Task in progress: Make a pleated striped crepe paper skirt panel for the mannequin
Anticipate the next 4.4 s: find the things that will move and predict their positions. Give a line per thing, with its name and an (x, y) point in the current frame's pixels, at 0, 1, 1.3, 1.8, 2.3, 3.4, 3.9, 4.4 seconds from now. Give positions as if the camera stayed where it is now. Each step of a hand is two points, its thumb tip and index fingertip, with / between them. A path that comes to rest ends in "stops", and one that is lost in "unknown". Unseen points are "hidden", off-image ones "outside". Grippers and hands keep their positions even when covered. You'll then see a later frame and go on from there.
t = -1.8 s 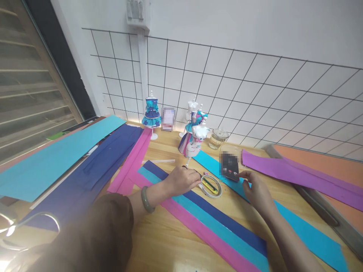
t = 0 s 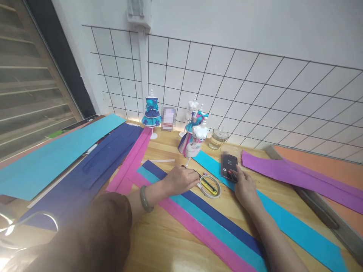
white tape roll: (210, 187) (210, 179) (223, 173) (217, 175) (216, 169) (206, 162) stops
left hand: (200, 181)/(194, 181) (202, 183)/(197, 182) (202, 186)/(202, 185) (200, 180)/(197, 181) (199, 171)/(201, 173) (192, 159)/(192, 160) (192, 159)/(190, 162) (191, 157)/(191, 160)
right hand: (240, 185)/(236, 164) (209, 182)/(210, 176) (220, 181)/(224, 175) (215, 186)/(217, 185) (217, 174)/(217, 177) (204, 161)/(208, 164) stops

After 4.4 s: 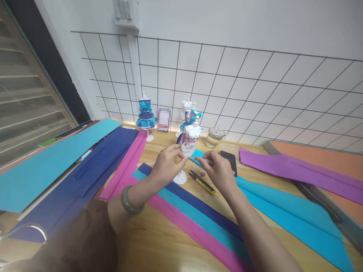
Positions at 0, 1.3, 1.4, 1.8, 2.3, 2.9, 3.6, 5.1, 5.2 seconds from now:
white tape roll: (200, 161) (200, 160) (200, 160) (200, 163) (202, 166) (203, 170) (204, 173) stops
small white mannequin with patterned bodice on a stand: (190, 142) (191, 143) (192, 143) (192, 143) (192, 143) (194, 145) (197, 147) stops
right hand: (199, 159)/(204, 162) (199, 159)/(203, 162) (199, 159)/(204, 162) (199, 159)/(204, 163) (201, 160)/(206, 166) (201, 160)/(203, 160) (203, 165)/(196, 164) (204, 170)/(196, 172) (204, 171)/(196, 173)

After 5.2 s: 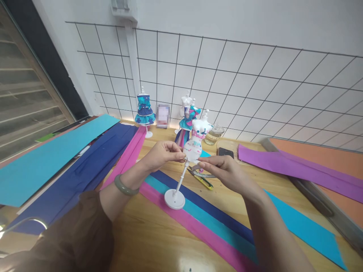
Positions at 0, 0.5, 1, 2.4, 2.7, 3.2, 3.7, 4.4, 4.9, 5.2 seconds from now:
white tape roll: (203, 171) (203, 173) (200, 179) (193, 166) (193, 168) (198, 170) (178, 151) (181, 159) (189, 167) (192, 170)
small white mannequin with patterned bodice on a stand: (195, 146) (197, 146) (201, 151) (205, 142) (204, 142) (202, 146) (188, 131) (189, 135) (199, 142) (198, 142)
left hand: (186, 156)/(181, 157) (186, 156)/(181, 157) (191, 159)/(186, 160) (189, 154)/(194, 152) (189, 156)/(194, 153) (189, 156)/(192, 150) (173, 142)/(176, 136) (174, 143)/(177, 140) (181, 148)/(186, 148) (181, 149)/(185, 148)
right hand: (202, 166)/(194, 168) (201, 165)/(197, 168) (200, 167)/(196, 162) (198, 151)/(199, 155) (199, 152)/(198, 154) (196, 156)/(193, 153) (221, 160)/(225, 141) (234, 173)/(231, 154) (197, 161)/(193, 156) (193, 164)/(189, 161)

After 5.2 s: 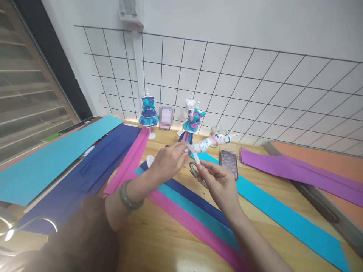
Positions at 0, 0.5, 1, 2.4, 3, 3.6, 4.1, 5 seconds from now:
white tape roll: (197, 173) (198, 176) (201, 176) (202, 172) (205, 177) (207, 176) (205, 174) (200, 169)
left hand: (187, 152)/(191, 151) (187, 154)/(191, 152) (190, 154)/(193, 151) (198, 158)/(195, 155) (200, 164)/(198, 159) (200, 167)/(195, 158) (192, 150)/(191, 156) (192, 158)/(196, 156)
right hand: (199, 166)/(195, 163) (199, 168)/(194, 166) (201, 162)/(198, 166) (203, 161)/(200, 165) (203, 162)/(202, 169) (205, 162)/(205, 169) (204, 161)/(204, 168) (202, 163)/(197, 159)

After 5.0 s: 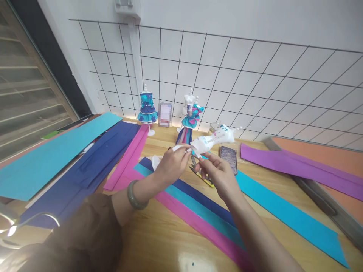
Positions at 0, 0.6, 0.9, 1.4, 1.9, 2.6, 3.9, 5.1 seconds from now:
white tape roll: (199, 164) (195, 164) (195, 166) (194, 170) (200, 167) (202, 167) (207, 170) (208, 159)
small white mannequin with patterned bodice on a stand: (206, 144) (202, 143) (202, 144) (203, 140) (203, 139) (205, 141) (208, 145) (216, 139)
left hand: (191, 153)/(194, 151) (189, 153)/(190, 157) (186, 152)/(189, 154) (188, 149)/(191, 152) (194, 150)/(192, 155) (197, 153)/(195, 159) (197, 156)/(201, 162) (200, 179)/(209, 176)
right hand: (200, 157)/(195, 154) (197, 158)/(196, 159) (196, 159)/(195, 160) (197, 158)/(196, 159) (202, 155)/(198, 160) (205, 155)/(204, 152) (208, 157)/(202, 156) (212, 151)/(211, 154)

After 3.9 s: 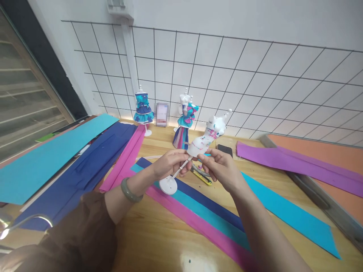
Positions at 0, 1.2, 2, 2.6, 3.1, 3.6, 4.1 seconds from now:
white tape roll: (201, 168) (202, 158) (181, 164) (176, 165) (175, 164) (173, 165) (180, 176)
small white mannequin with patterned bodice on a stand: (201, 144) (209, 138) (193, 141) (188, 142) (186, 141) (185, 142) (193, 153)
yellow and black thread snips: (201, 176) (201, 176) (201, 176) (201, 176) (201, 176) (195, 162) (191, 165)
left hand: (191, 155)/(195, 160) (195, 177)/(203, 173) (185, 147)/(190, 140) (180, 152)/(186, 138) (179, 154)/(184, 137) (176, 154)/(183, 139) (183, 165)/(192, 148)
right hand: (202, 155)/(196, 154) (206, 149)/(205, 153) (193, 156)/(193, 152) (183, 166)/(184, 174) (203, 165)/(203, 168) (201, 163)/(200, 170) (198, 166)/(202, 173)

